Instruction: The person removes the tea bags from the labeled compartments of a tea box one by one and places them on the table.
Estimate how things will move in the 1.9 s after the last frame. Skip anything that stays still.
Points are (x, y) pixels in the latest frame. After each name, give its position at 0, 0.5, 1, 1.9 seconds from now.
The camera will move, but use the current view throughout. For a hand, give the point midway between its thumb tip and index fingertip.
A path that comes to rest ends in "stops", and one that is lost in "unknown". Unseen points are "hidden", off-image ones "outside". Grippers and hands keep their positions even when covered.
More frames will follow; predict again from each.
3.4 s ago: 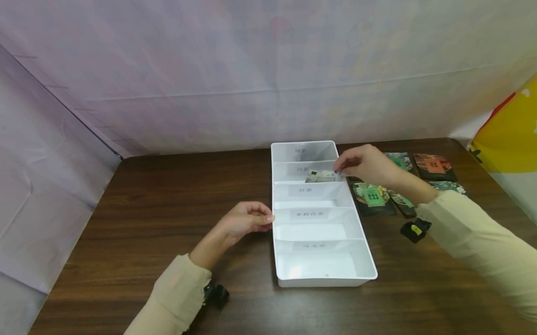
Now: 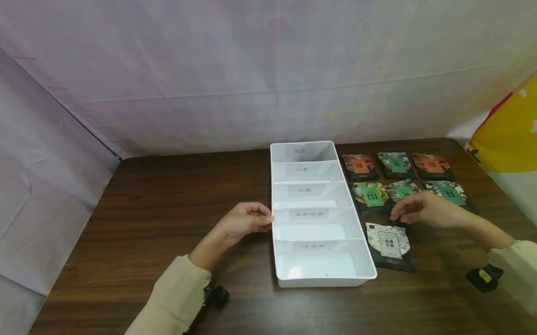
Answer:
right hand: (400, 216) (406, 219) (401, 217) (379, 180)

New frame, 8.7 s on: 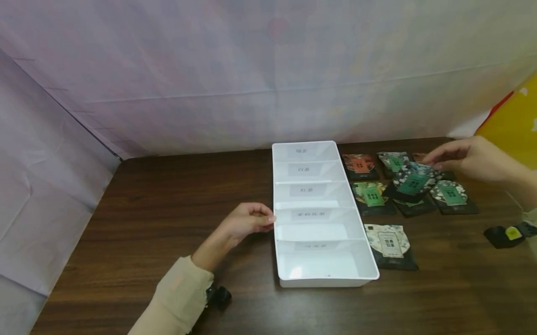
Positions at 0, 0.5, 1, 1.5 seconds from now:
dark green floral tea bag: (412, 182) (443, 224) (442, 242) (440, 248)
right hand: (433, 163) (455, 202) (443, 217) (435, 213)

